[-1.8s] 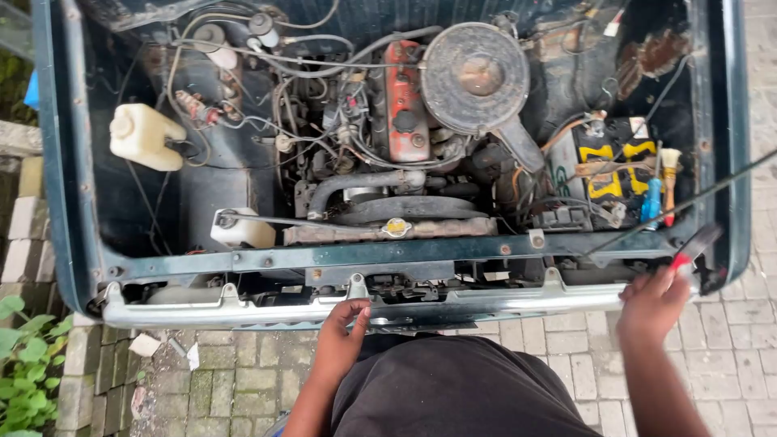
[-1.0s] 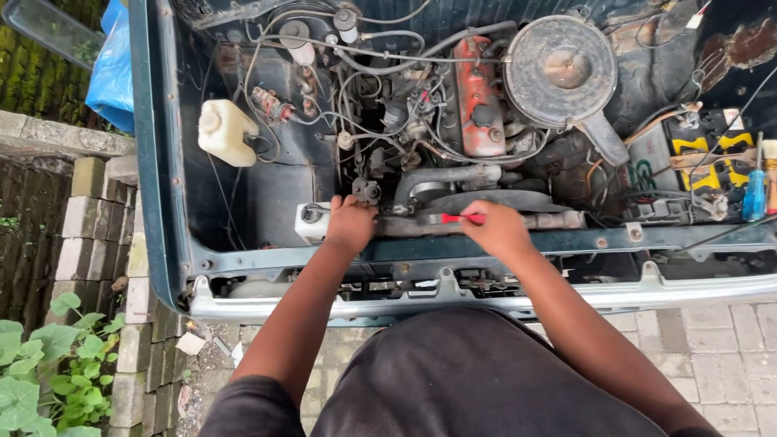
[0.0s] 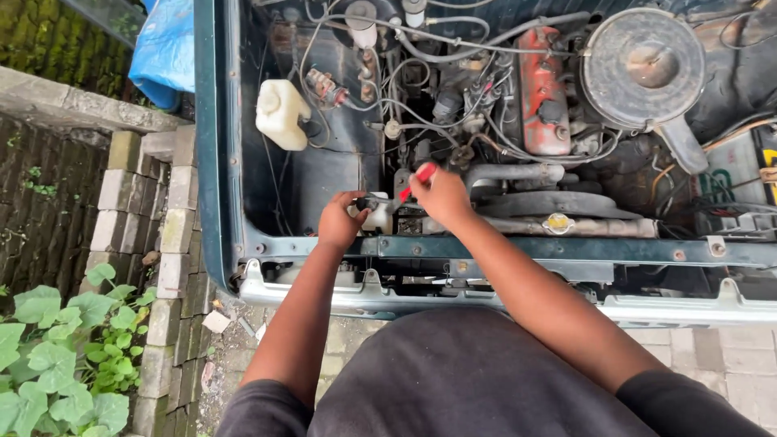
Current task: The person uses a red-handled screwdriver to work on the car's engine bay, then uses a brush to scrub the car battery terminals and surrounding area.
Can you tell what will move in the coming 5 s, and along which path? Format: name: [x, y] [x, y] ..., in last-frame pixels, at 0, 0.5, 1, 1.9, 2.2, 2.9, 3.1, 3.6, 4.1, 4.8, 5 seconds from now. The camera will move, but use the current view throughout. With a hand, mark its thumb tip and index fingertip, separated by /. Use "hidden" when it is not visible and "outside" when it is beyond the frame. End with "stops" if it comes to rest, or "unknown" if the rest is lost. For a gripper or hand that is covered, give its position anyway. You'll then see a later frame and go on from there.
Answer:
red-handled brush: [414, 185] [374, 174] [376, 199] [391, 216] [406, 218] [464, 243] [473, 276] [488, 274] [501, 285] [565, 295] [574, 298]
left hand: [366, 211]/[364, 196] [360, 213]/[359, 206] [352, 216]/[355, 199] [350, 230]/[357, 214] [380, 257]/[374, 230] [407, 258]/[401, 231] [408, 258]/[401, 231] [407, 257]/[400, 231] [456, 300]/[453, 264] [478, 302]/[483, 278] [495, 303]/[500, 280]
right hand: [412, 180]/[421, 195] [372, 172]/[378, 175] [371, 201]/[380, 202] [384, 220]/[390, 223] [406, 219]/[411, 218] [464, 244]/[469, 249] [471, 280]/[469, 278] [485, 280]/[480, 273] [502, 293]/[490, 283] [560, 300]/[552, 290] [568, 299]/[559, 290]

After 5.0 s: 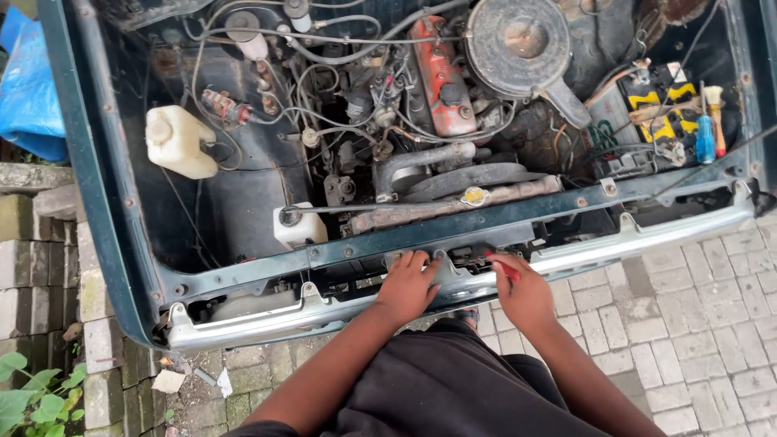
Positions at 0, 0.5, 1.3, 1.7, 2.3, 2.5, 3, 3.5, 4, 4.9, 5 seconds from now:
red-handled brush: [500, 263] [499, 248] [526, 238] [555, 240] [511, 286] [516, 287] [545, 262] [555, 259] [583, 193] [548, 143] [536, 152]
left hand: [436, 286]/[436, 263] [465, 270]/[459, 262] [466, 263]/[460, 260] [474, 267]/[468, 262] [467, 262]/[468, 258] [468, 260]/[469, 256] [468, 262]/[469, 257] [473, 269]/[467, 263] [489, 236]/[473, 214] [480, 229]/[450, 203] [480, 230]/[450, 203]
right hand: [495, 266]/[487, 260] [498, 246]/[491, 244] [521, 241]/[521, 243] [553, 239]/[545, 239] [506, 291]/[501, 281] [511, 291]/[504, 279] [545, 264]/[534, 257] [555, 263]/[543, 256] [580, 193]/[570, 189] [550, 144]/[561, 166] [531, 153]/[545, 178]

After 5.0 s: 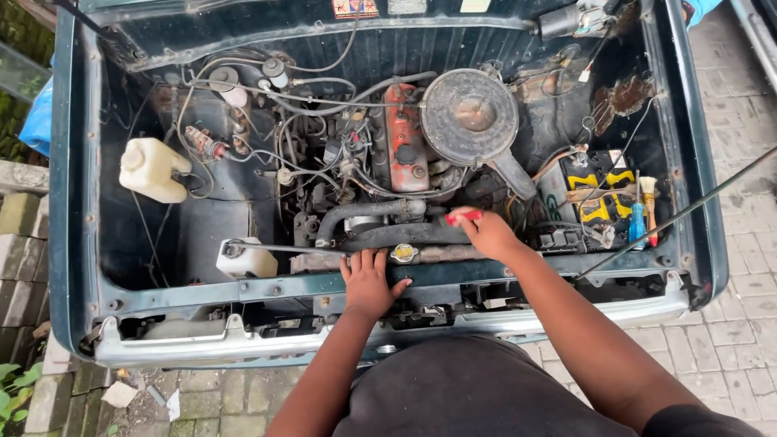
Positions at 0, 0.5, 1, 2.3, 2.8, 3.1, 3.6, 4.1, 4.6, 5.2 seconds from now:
red-handled brush: [460, 217] [462, 219] [440, 206] [387, 216] [407, 202] [427, 201] [449, 196] [341, 222] [321, 223] [288, 249]
left hand: [407, 284]/[383, 254] [398, 287]/[382, 254] [395, 279]/[377, 249] [391, 272]/[368, 253] [346, 245]/[319, 230] [347, 246]/[320, 229] [346, 245]/[320, 229] [335, 252]/[306, 249] [331, 261]/[304, 247] [277, 292]/[235, 273]
right hand: [453, 218]/[469, 242] [455, 224]/[467, 245] [432, 207]/[447, 229] [382, 216]/[396, 232] [397, 203]/[408, 209] [428, 206]/[437, 213] [451, 198]/[452, 199] [336, 218]/[335, 222] [316, 221]/[314, 224] [286, 252]/[285, 254]

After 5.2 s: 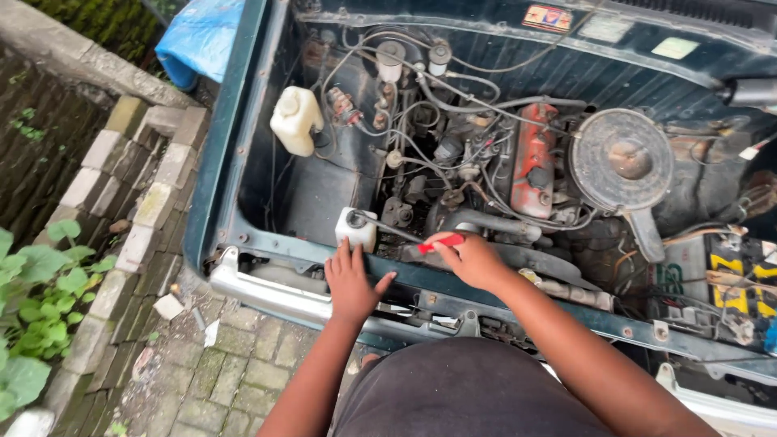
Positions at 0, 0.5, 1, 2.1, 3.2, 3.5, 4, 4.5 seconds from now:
red-handled brush: [436, 244] [369, 255] [346, 283] [288, 297] [239, 257] [265, 253] [293, 242] [368, 225]
left hand: [393, 277]/[360, 246] [358, 297]/[339, 288] [351, 321]/[326, 292] [333, 331]/[288, 304] [269, 294]/[231, 278] [261, 275]/[230, 261] [282, 273]/[244, 253] [342, 266]/[323, 236]
right hand: [436, 246]/[429, 246] [366, 257]/[357, 254] [341, 285]/[343, 285] [283, 300]/[285, 297] [233, 262]/[233, 258] [260, 253]/[257, 250] [285, 244]/[283, 239] [366, 227]/[364, 223]

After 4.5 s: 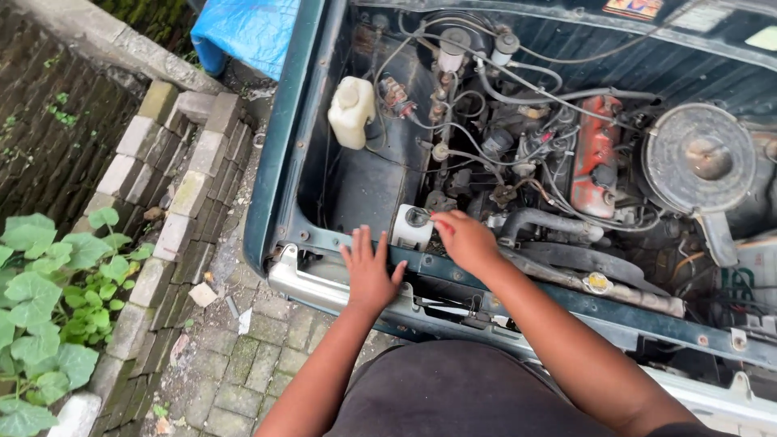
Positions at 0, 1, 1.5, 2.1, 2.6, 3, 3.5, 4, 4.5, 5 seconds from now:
red-handled brush: [437, 223] [604, 302] [663, 317] [768, 348] outside outside outside outside outside outside
left hand: [405, 264]/[385, 233] [423, 252]/[413, 233] [417, 251]/[411, 233] [414, 251]/[407, 235] [520, 285]/[490, 246] [547, 301]/[519, 261] [568, 321]/[543, 273] [576, 319]/[542, 271] [632, 345]/[593, 285] [741, 356]/[731, 318]
right hand: [436, 225]/[432, 221] [610, 304]/[587, 299] [671, 321]/[654, 318] [769, 342]/[749, 338] outside outside outside outside outside outside

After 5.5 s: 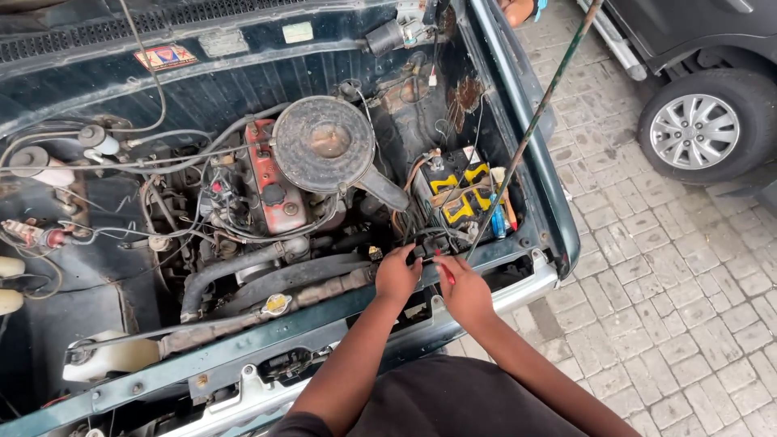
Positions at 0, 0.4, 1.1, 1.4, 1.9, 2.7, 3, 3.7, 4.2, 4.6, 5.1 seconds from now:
red-handled brush: [443, 266] [440, 268] [440, 254] [436, 269] [441, 272] [444, 275] [448, 271] [456, 284] [442, 313] [443, 300] [439, 316]
left hand: [419, 257]/[412, 243] [418, 259]/[413, 243] [417, 258]/[413, 244] [417, 259]/[412, 243] [417, 259]/[413, 244] [415, 260]/[412, 244] [407, 260]/[412, 242] [402, 260]/[408, 236] stops
right hand: [440, 270]/[434, 261] [435, 267]/[425, 263] [438, 264]/[431, 258] [432, 274]/[427, 267] [437, 281]/[432, 272] [438, 281]/[438, 278] [442, 273]/[435, 269] [451, 294]/[445, 287] [445, 326]/[432, 317] [443, 311]/[429, 307] [442, 328]/[425, 317]

